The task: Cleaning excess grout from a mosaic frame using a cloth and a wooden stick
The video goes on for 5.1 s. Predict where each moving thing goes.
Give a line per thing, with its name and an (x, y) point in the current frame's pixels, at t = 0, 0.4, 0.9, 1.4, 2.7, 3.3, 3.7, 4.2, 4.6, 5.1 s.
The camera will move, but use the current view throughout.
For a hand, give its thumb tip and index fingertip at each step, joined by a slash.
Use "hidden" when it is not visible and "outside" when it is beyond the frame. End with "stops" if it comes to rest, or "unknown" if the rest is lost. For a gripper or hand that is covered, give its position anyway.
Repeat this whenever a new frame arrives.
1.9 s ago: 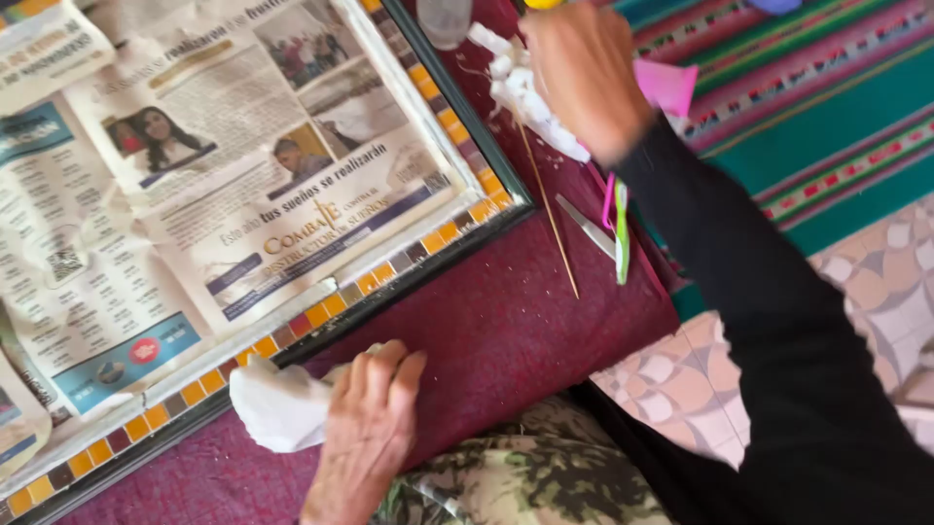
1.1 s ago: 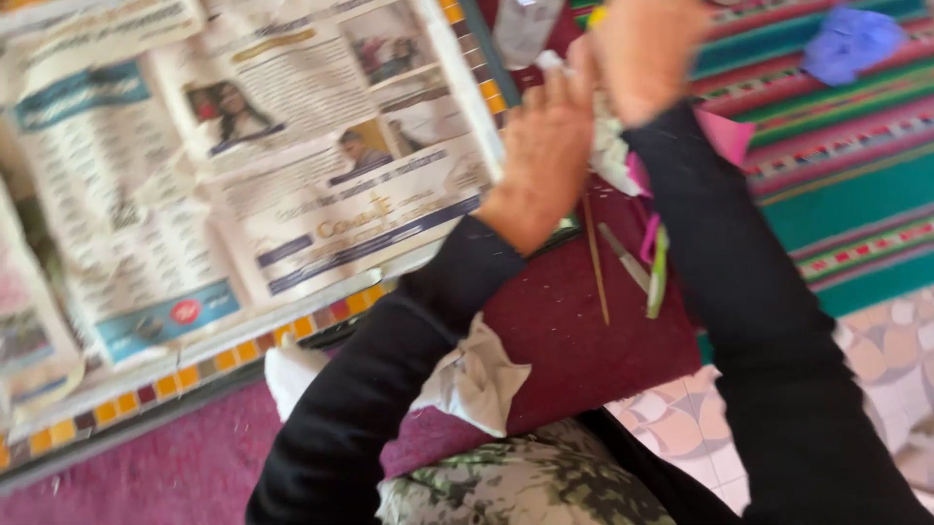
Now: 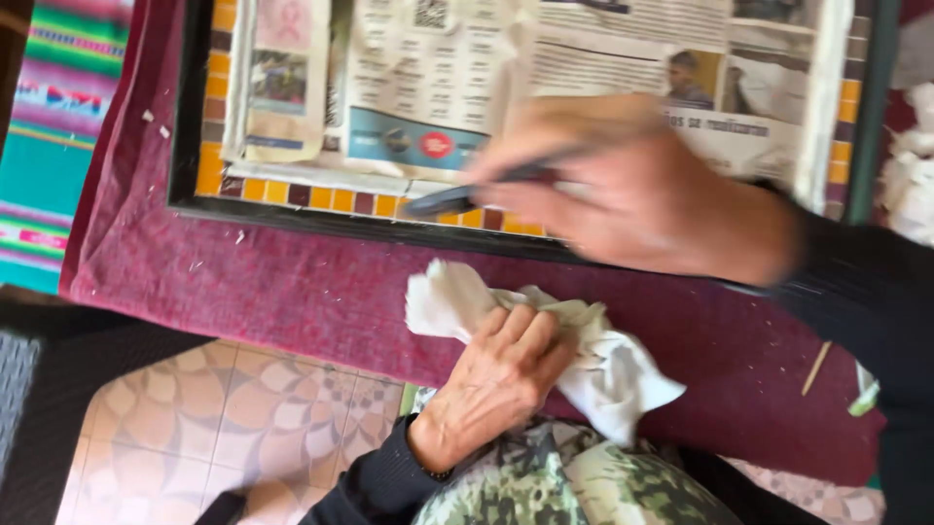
white cloth: (572, 332) (530, 325) (518, 314) (475, 299) (483, 303) (485, 303) (500, 297) (509, 296) (527, 299) (542, 298)
black brush: (511, 175) (383, 187) (337, 162) (698, 218) (561, 220) (698, 177) (757, 220) (877, 179) (881, 202) outside
left hand: (560, 343)/(567, 336) (523, 321)/(517, 334) (523, 318)/(514, 326) (599, 385)/(581, 327) (601, 356)/(583, 329) (608, 355)/(587, 330) (611, 355)/(595, 328) (612, 357)/(599, 329) (614, 358)/(600, 330) (617, 364)/(601, 331)
right hand: (492, 197)/(480, 173) (363, 200)/(351, 187) (315, 178)/(333, 182) (650, 223)/(647, 226) (549, 239)/(535, 227) (656, 201)/(660, 208) (720, 237)/(718, 232) (840, 190)/(818, 198) (852, 200)/(835, 222) (898, 206)/(881, 207)

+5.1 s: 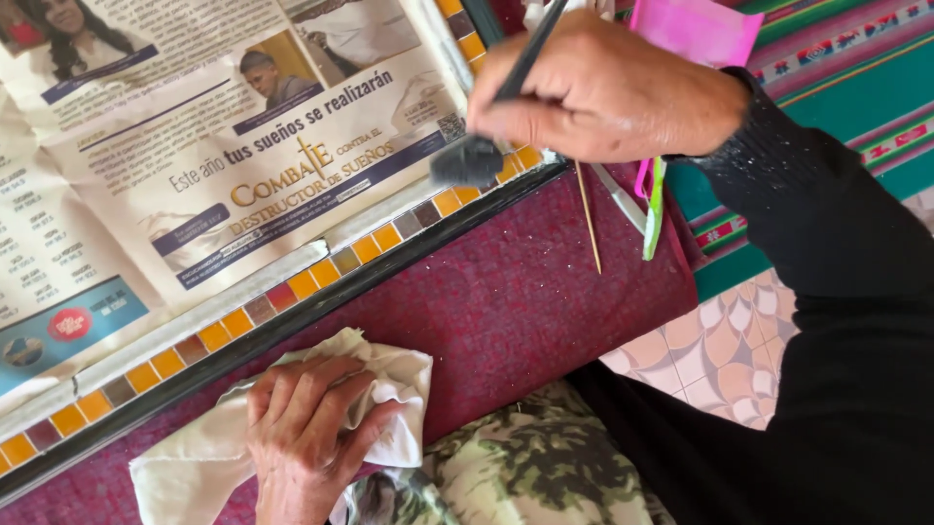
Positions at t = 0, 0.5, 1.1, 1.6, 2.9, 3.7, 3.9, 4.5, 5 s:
white cloth: (255, 420) (252, 417) (249, 419) (247, 418) (250, 418) (492, 280) (478, 278) (498, 261) (469, 263)
black brush: (508, 90) (531, 42) (562, 57) (575, 72) (567, 63) (573, 40) (573, 97) (538, 117) (559, 97)
left hand: (400, 399)/(372, 377) (399, 402)/(371, 380) (397, 403)/(369, 381) (396, 402)/(369, 379) (398, 403)/(371, 380) (597, 245)/(611, 218) (642, 275)/(595, 193) (542, 287)/(562, 239) (558, 311)/(533, 251)
right hand: (480, 120)/(482, 121) (534, 9)/(561, 37) (554, 31)/(571, 58) (550, 74)/(562, 86) (550, 54)/(559, 62) (544, 40)/(551, 44) (540, 131)/(552, 114) (518, 151)/(529, 138) (532, 119)/(547, 117)

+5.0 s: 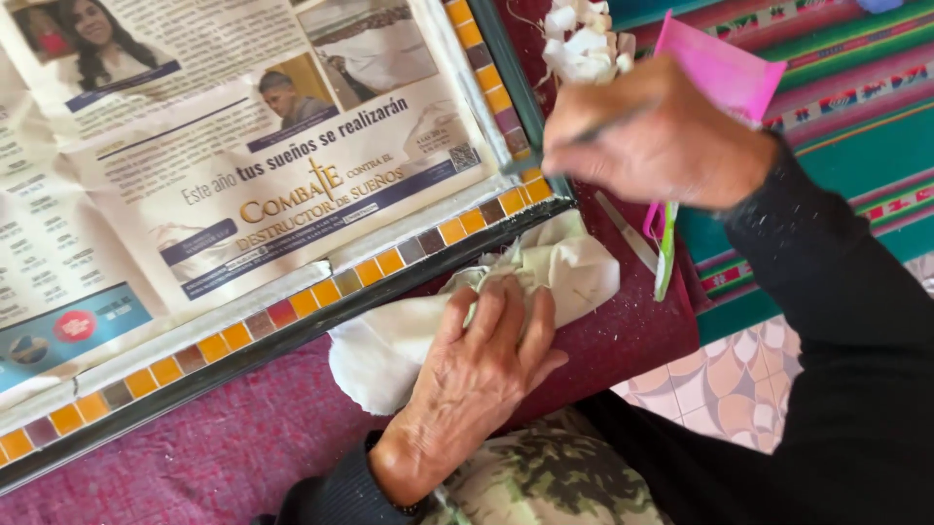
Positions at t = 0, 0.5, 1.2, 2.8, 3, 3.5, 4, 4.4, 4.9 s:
white cloth: (474, 295) (482, 280) (502, 295) (626, 273) (617, 276) (561, 273) (575, 225) (600, 314) (578, 230)
black brush: (576, 140) outside (660, 141) (642, 109) stops
left hand: (560, 349)/(539, 289) (487, 329)/(532, 291) (467, 319)/(471, 299) (476, 371)/(503, 343) (540, 378)/(591, 352) (540, 388)/(582, 369) (527, 377)/(561, 356) (529, 380)/(559, 363) (522, 376)/(553, 358)
right hand: (548, 164)/(563, 160) outside (633, 135)/(676, 139) (824, 216)/(767, 168) (688, 155)/(693, 118) (514, 131)/(500, 101) (492, 56)/(466, 21) (550, 196)/(526, 171) (497, 73)/(472, 44)

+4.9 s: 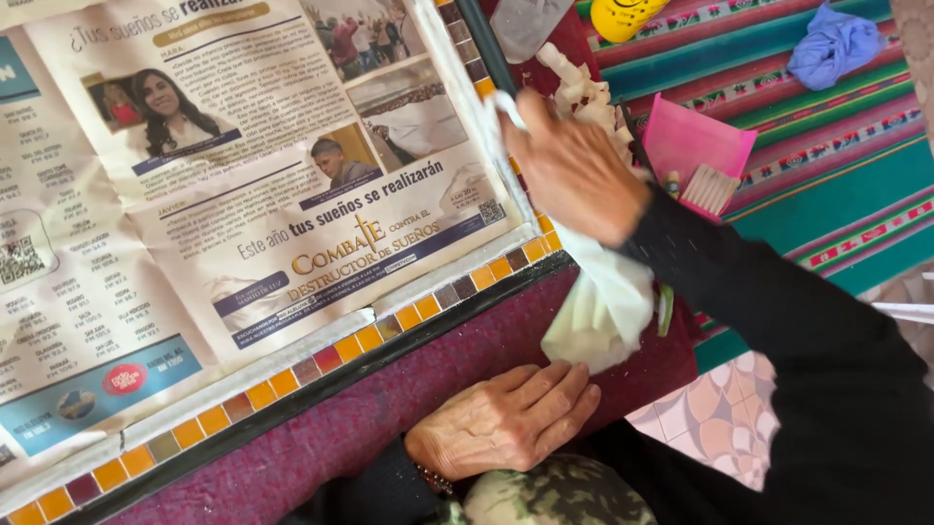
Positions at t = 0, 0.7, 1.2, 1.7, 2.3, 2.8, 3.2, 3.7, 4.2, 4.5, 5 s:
white cloth: (598, 274) (542, 192) (607, 306) (496, 139) (388, 3) outside outside (379, 6) (367, 7) outside outside
left hand: (564, 410)/(591, 392) (565, 412)/(592, 394) (561, 409)/(590, 390) (561, 412)/(591, 391) (548, 389)/(577, 360) (543, 384)/(573, 355) (544, 384)/(574, 353) (542, 380)/(573, 350) (541, 382)/(572, 353) (544, 377)/(574, 349) (548, 378)/(563, 361)
right hand: (525, 139)/(503, 114) (472, 16)/(466, 18) (542, 180)/(526, 157) outside outside outside outside outside outside outside outside

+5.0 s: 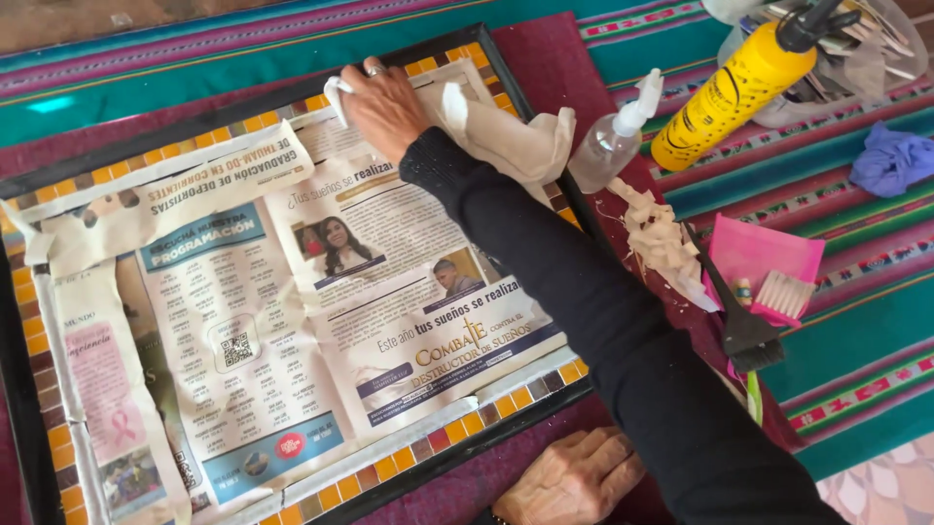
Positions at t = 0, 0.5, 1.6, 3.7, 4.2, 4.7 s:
white cloth: (482, 128) (505, 104) (435, 83) hidden (111, 120) (107, 86)
left hand: (631, 468)/(644, 453) (633, 474)/(654, 444) (628, 471)/(653, 443) (239, 360)/(50, 333) outside outside/(294, 521)
right hand: (362, 113)/(363, 112) (393, 80)/(401, 88) (317, 95)/(289, 124) unknown

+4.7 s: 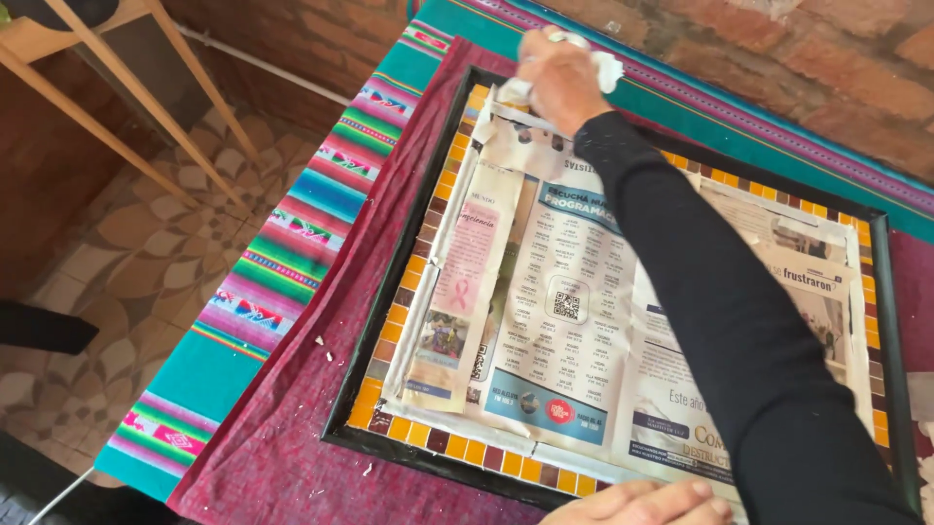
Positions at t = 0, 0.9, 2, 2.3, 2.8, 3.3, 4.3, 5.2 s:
white cloth: (576, 61) outside outside outside outside hidden hidden hidden
thin wooden stick: outside outside outside (718, 113) (499, 48) (510, 50) (501, 58) (512, 49)
left hand: outside/(741, 524) outside (687, 385)/(719, 373) (539, 351)/(555, 338) (564, 394)/(579, 360) (572, 406)/(583, 381) stops
right hand: (533, 67)/(528, 77) outside outside (637, 152)/(648, 157) (490, 52)/(501, 44) (491, 70)/(506, 55) stops

